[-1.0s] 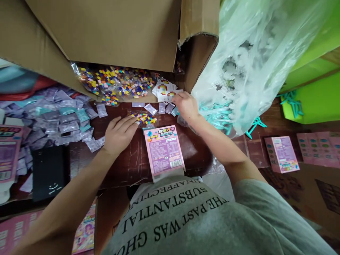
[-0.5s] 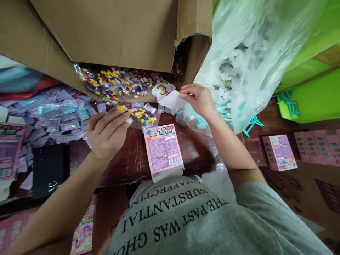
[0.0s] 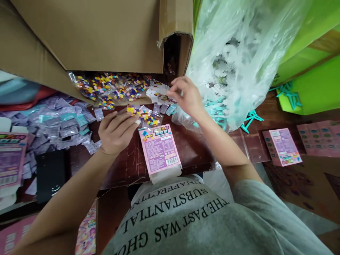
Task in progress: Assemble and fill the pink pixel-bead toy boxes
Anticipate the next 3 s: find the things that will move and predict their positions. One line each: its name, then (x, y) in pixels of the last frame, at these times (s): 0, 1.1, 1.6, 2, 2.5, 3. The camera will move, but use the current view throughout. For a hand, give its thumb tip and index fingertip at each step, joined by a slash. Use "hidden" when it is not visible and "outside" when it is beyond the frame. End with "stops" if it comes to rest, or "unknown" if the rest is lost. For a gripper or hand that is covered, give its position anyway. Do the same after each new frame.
pink toy box: (160, 151) (153, 159) (124, 154) (147, 156) (139, 168) (148, 166)
bag of colorful beads: (142, 115) (222, 96) (196, 111) (159, 131) (180, 130) (185, 140)
white pixel pattern card: (162, 92) (213, 84) (194, 106) (167, 138) (156, 127) (157, 139)
white plastic pegboard: hidden hidden hidden hidden (155, 148) (173, 156)
left hand: (134, 124)/(138, 125) (148, 157)/(170, 144) (125, 146)/(131, 132) (147, 144)/(142, 130) (138, 160)/(136, 144) (146, 153)/(145, 141)
right hand: (167, 90)/(168, 93) (215, 95)/(220, 90) unknown

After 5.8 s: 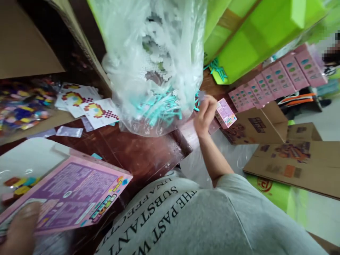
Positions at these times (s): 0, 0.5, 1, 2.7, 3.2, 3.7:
pink toy box: (72, 199) (131, 176) (118, 193) (133, 179) (136, 176) (111, 176)
bag of colorful beads: (68, 180) (122, 154) (111, 175) (129, 174) hidden hidden
teal plastic tool: (197, 103) (198, 103) (202, 101) (119, 185) hidden hidden
small lilac sachet: (202, 96) (203, 102) (203, 108) hidden hidden hidden
right hand: (201, 102)/(192, 102) (191, 110)/(191, 111) (200, 109)/(203, 110) (126, 173)/(121, 178) (127, 198)/(128, 201) (120, 179)/(100, 147)

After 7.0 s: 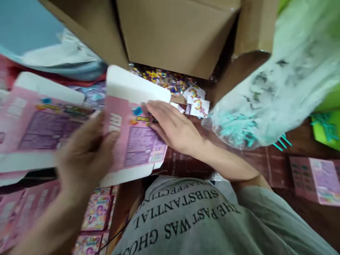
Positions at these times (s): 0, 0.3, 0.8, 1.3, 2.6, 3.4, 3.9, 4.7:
pink toy box: (135, 131) (191, 153) (190, 156) (191, 155) (189, 149) (189, 149) (190, 152) (207, 146)
bag of colorful beads: hidden hidden hidden hidden (162, 85) (248, 92) (250, 111) (256, 156)
white pixel pattern card: (200, 108) (200, 108) (200, 108) (200, 108) (202, 105) (269, 92) (261, 95) (252, 138)
white plastic pegboard: hidden hidden hidden hidden hidden hidden (265, 83) (233, 135)
left hand: (129, 132)/(116, 115) (185, 149)/(183, 138) (187, 140)/(186, 136) (189, 132)/(185, 130) (167, 75)/(161, 73) (240, 125)/(253, 114) (176, 150)/(196, 153) (200, 159)/(205, 136)
right hand: (157, 128)/(146, 115) (192, 136)/(188, 133) (213, 146)/(206, 140) (211, 136)/(209, 134) (209, 101)/(202, 95) (261, 89)/(261, 89) (257, 94)/(259, 96) (245, 139)/(253, 132)

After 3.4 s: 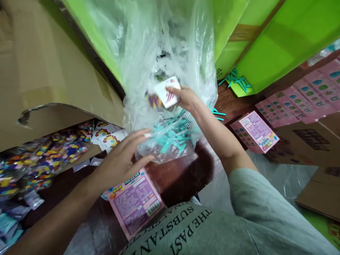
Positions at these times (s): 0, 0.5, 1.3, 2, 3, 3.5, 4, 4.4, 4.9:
pink toy box: (134, 202) (136, 205) (134, 202) (124, 203) (118, 228) (115, 243) outside outside (89, 253)
bag of colorful beads: (155, 101) (163, 123) (182, 179) (139, 180) hidden hidden hidden hidden hidden
white pixel pattern card: (169, 91) (169, 95) (164, 167) (136, 179) hidden hidden hidden hidden hidden
white plastic pegboard: hidden (164, 82) (144, 178) hidden hidden hidden hidden hidden hidden
teal plastic tool: hidden hidden hidden (205, 163) (214, 123) (220, 125) (92, 203) outside (78, 246)
left hand: (151, 154)/(153, 137) (123, 212)/(148, 195) (147, 208)/(125, 192) (148, 202)/(104, 201) unknown
right hand: (161, 93)/(164, 91) (166, 96)/(170, 95) (162, 168)/(167, 154) (131, 177)/(138, 155) (217, 123)/(217, 115) (213, 138)/(215, 136) (108, 199)/(109, 193) outside (104, 232)/(94, 209)

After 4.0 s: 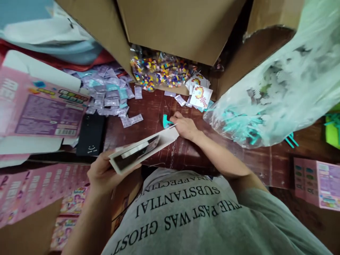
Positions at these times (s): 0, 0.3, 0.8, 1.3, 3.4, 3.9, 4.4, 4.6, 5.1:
pink toy box: (144, 149) (162, 140) (184, 142) (195, 158) hidden hidden hidden hidden outside
pink toy box: hidden hidden hidden hidden outside outside (101, 135) (150, 135) (174, 148)
teal plastic tool: (167, 122) (175, 127) (199, 133) hidden hidden hidden hidden hidden hidden
left hand: (135, 164)/(122, 154) (158, 153)/(149, 142) (182, 150)/(166, 125) (192, 152)/(191, 141) outside outside (12, 133)/(11, 102) (134, 142)/(127, 124) (167, 139)/(163, 129)
right hand: (169, 128)/(170, 125) (178, 133)/(179, 117) (209, 139)/(211, 122) (214, 153)/(210, 146) unknown

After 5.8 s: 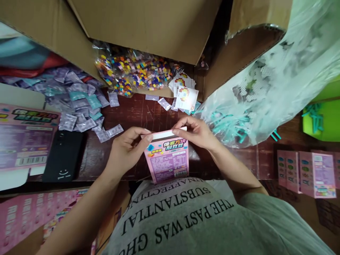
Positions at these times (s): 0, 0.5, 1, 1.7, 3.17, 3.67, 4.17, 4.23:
pink toy box: (167, 157) (166, 157) (169, 153) (169, 153) (169, 148) (175, 145) (161, 148) (162, 148)
bag of colorful beads: hidden hidden hidden (153, 123) (235, 175) (232, 180) hidden hidden
white pixel pattern card: (186, 98) (186, 98) (183, 96) (167, 120) (208, 157) (216, 163) (210, 158) (207, 160)
left hand: (151, 137)/(149, 136) (153, 146)/(150, 139) (122, 82)/(121, 71) (163, 136)/(157, 119) (187, 167)/(186, 138) (173, 160)/(184, 145) (168, 174)/(165, 147) (168, 173)/(164, 149)
right hand: (173, 134)/(175, 131) (177, 142)/(175, 137) (186, 105)/(185, 86) (161, 126)/(161, 103) (213, 159)/(202, 133) (221, 164)/(212, 147) (211, 153)/(202, 147) (205, 154)/(197, 148)

